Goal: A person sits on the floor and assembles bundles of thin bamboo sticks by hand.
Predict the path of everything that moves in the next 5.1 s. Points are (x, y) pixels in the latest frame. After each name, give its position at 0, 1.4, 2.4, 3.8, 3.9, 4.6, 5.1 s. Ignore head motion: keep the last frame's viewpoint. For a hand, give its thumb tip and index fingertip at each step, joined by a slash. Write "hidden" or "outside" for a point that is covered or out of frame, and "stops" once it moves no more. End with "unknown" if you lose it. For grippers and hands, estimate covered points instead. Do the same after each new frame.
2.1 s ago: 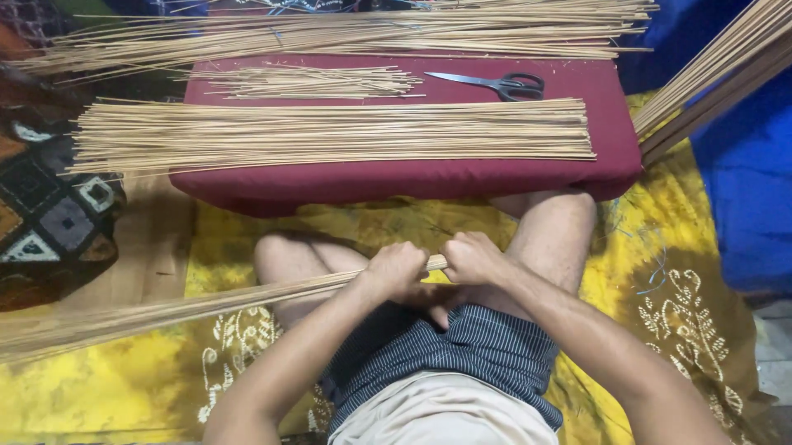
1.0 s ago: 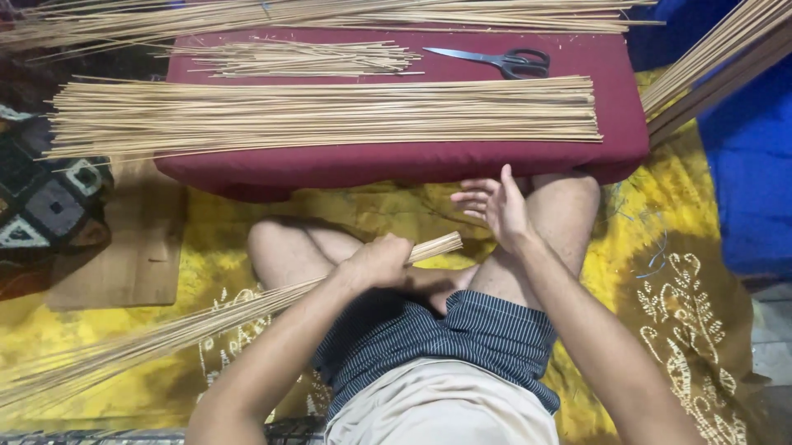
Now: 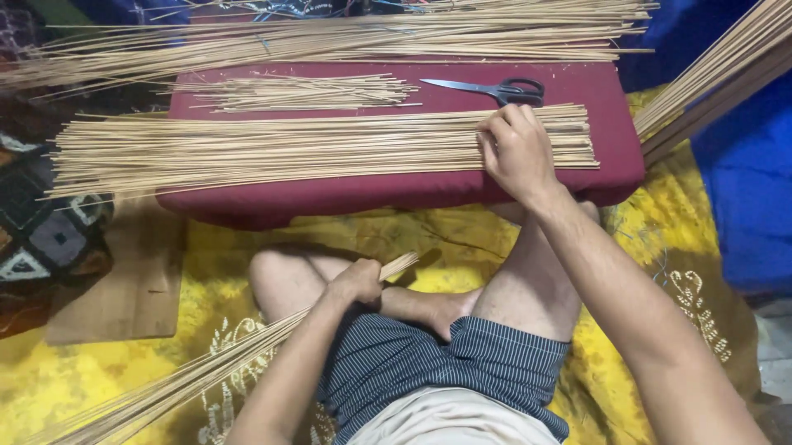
bundle of thin bamboo sticks: (223, 361) (216, 368) (221, 356) (231, 386) (232, 384) (236, 384) (227, 354)
single thin bamboo stick: hidden (313, 176) (203, 269) (334, 359) (334, 357) hidden hidden
left hand: (381, 291)/(376, 286) (372, 288)/(373, 285) (372, 260)/(375, 262) (424, 269)/(399, 278) (426, 268)/(402, 278) (430, 276)/(411, 276) (429, 302)/(407, 296)
right hand: (483, 135)/(481, 129) (481, 202)/(475, 201) (440, 246)/(433, 243) (437, 248)/(449, 232) (436, 249)/(446, 235) (437, 248)/(448, 240) (506, 194)/(471, 209)

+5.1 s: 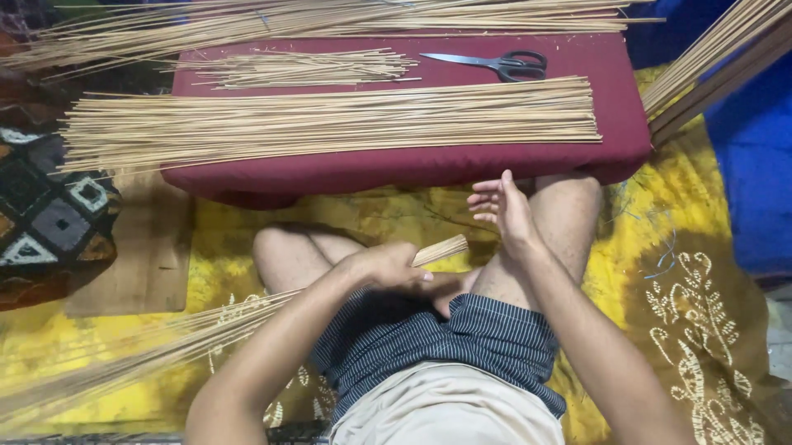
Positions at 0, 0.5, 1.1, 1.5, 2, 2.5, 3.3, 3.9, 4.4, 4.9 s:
bundle of thin bamboo sticks: (233, 324) (233, 300) (223, 284) (226, 305) (223, 286) (226, 299) (225, 302) (223, 279) (227, 309) (224, 272)
left hand: (430, 279)/(409, 274) (437, 283)/(422, 271) (437, 271)/(425, 244) (433, 274)/(422, 277) (417, 253)/(424, 261) (431, 273)/(420, 279) (420, 272)/(419, 277) (418, 270)/(416, 260) (422, 277)/(416, 285) (414, 251)/(423, 259)
right hand: (510, 172)/(475, 188) (470, 192)/(435, 215) (455, 250)/(465, 252) (458, 240)/(463, 234) (448, 263)/(458, 259) (449, 242)/(454, 239) (451, 249)/(460, 241) (446, 265)/(460, 262) (449, 247)/(455, 239) (448, 266)/(462, 259)

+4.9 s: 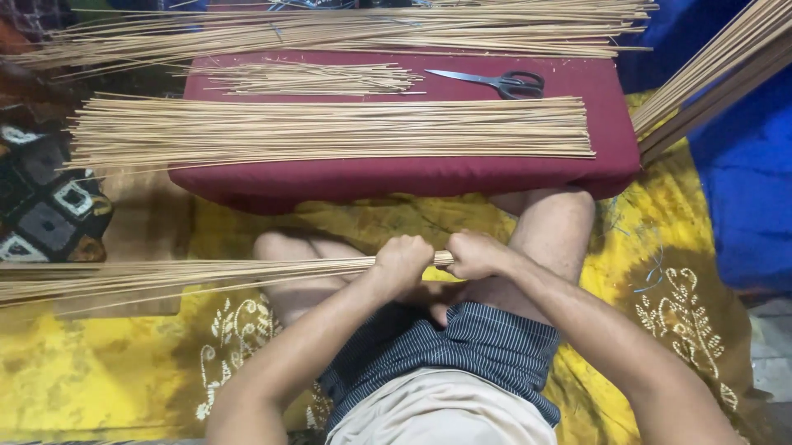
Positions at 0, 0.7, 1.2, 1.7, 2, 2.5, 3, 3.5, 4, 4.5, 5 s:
bundle of thin bamboo sticks: (225, 272) (230, 302) (234, 311) (231, 296) (231, 308) (224, 282) (226, 287) (230, 301) (225, 287) (229, 302) (233, 308)
left hand: (413, 258)/(422, 266) (415, 287)/(410, 275) (422, 281)/(419, 277) (419, 291)/(410, 279) (419, 283)/(417, 275) (418, 285)/(412, 264) (417, 269)/(412, 260) (418, 272)/(414, 270) (422, 269)/(421, 263) (412, 280)/(413, 276) (415, 282)/(411, 277)
right hand: (446, 274)/(460, 268) (467, 210)/(455, 214) (484, 189)/(439, 210) (469, 198)/(431, 221) (464, 206)/(428, 238) (444, 281)/(457, 286) (450, 259)/(459, 263) (448, 269)/(460, 259) (449, 261)/(461, 262) (448, 244)/(445, 233) (504, 183)/(464, 202)

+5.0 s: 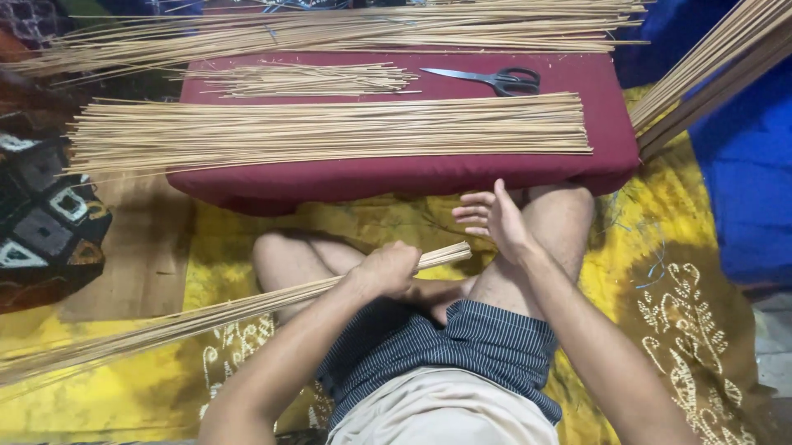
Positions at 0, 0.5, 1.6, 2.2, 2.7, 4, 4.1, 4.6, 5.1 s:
bundle of thin bamboo sticks: (233, 310) (226, 323) (226, 325) (222, 325) (218, 336) (168, 317) (155, 352) (247, 359) (254, 360)
single thin bamboo stick: hidden hidden hidden (318, 144) (311, 238) (350, 278) (307, 321) (331, 334) hidden
left hand: (413, 280)/(410, 276) (376, 275)/(373, 272) (382, 277)/(378, 274) (376, 284)/(377, 275) (382, 283)/(380, 276) (325, 291)/(319, 295) (343, 300)/(330, 297) (428, 248)/(408, 261) (437, 256)/(414, 264)
right hand: (501, 179)/(461, 199) (453, 200)/(453, 192) (471, 156)/(471, 153) (483, 154)/(481, 152) (452, 231)/(456, 233) (441, 232)/(441, 217) (436, 231)/(441, 217) (438, 231)/(449, 215) (442, 229)/(455, 216)

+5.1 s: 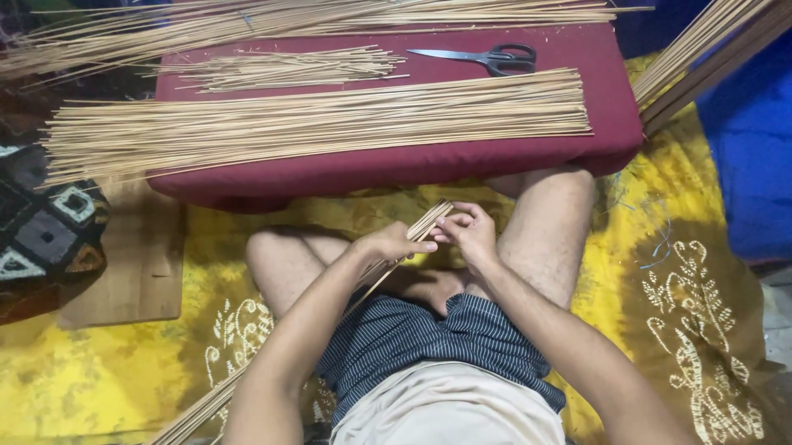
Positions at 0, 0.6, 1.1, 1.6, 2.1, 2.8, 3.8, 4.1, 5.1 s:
bundle of thin bamboo sticks: (254, 361) (254, 366) (222, 328) (224, 329) (220, 287) (224, 316) (223, 308) (220, 289) (221, 277)
left hand: (435, 247)/(412, 255) (436, 244)/(417, 254) (447, 279)/(423, 271) (441, 273)/(418, 259) (440, 310)/(424, 278) (431, 273)/(412, 276) (428, 268)/(411, 278) (417, 264)/(412, 259) (409, 246)/(411, 247)
right hand: (439, 218)/(452, 204) (438, 219)/(453, 206) (444, 273)/(456, 249) (450, 248)/(455, 240) (449, 274)/(463, 265) (449, 244)/(455, 239) (448, 246)/(455, 235) (442, 261)/(460, 253) (448, 251)/(466, 260)

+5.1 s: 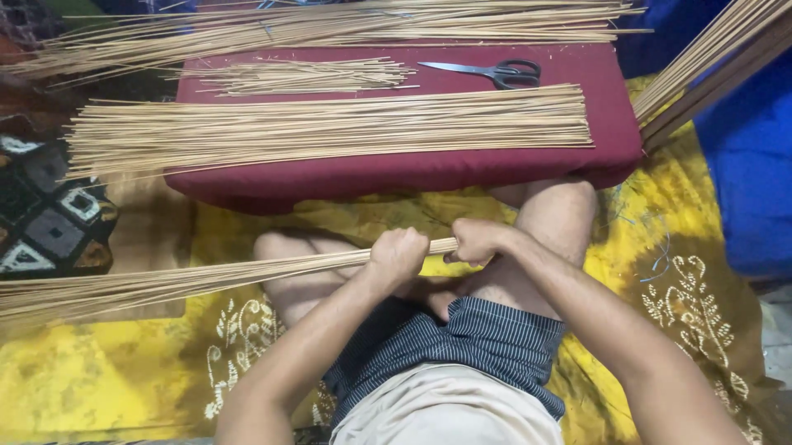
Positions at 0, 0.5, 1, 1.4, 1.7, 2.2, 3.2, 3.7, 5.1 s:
bundle of thin bamboo sticks: (229, 276) (234, 289) (231, 279) (234, 307) (236, 308) (235, 297) (234, 297) (236, 291) (224, 325)
left hand: (413, 252)/(415, 253) (434, 274)/(420, 279) (420, 261)/(416, 260) (423, 274)/(422, 264) (418, 279)/(414, 278) (428, 269)/(418, 257) (434, 267)/(418, 256) (413, 275)/(411, 262) (378, 273)/(376, 269)
right hand: (451, 257)/(468, 266) (458, 244)/(461, 238) (448, 265)/(469, 267) (456, 251)/(461, 243) (453, 251)/(452, 240) (450, 253)/(463, 251) (451, 247)/(458, 242) (505, 170)/(468, 189) (461, 140)/(463, 142)

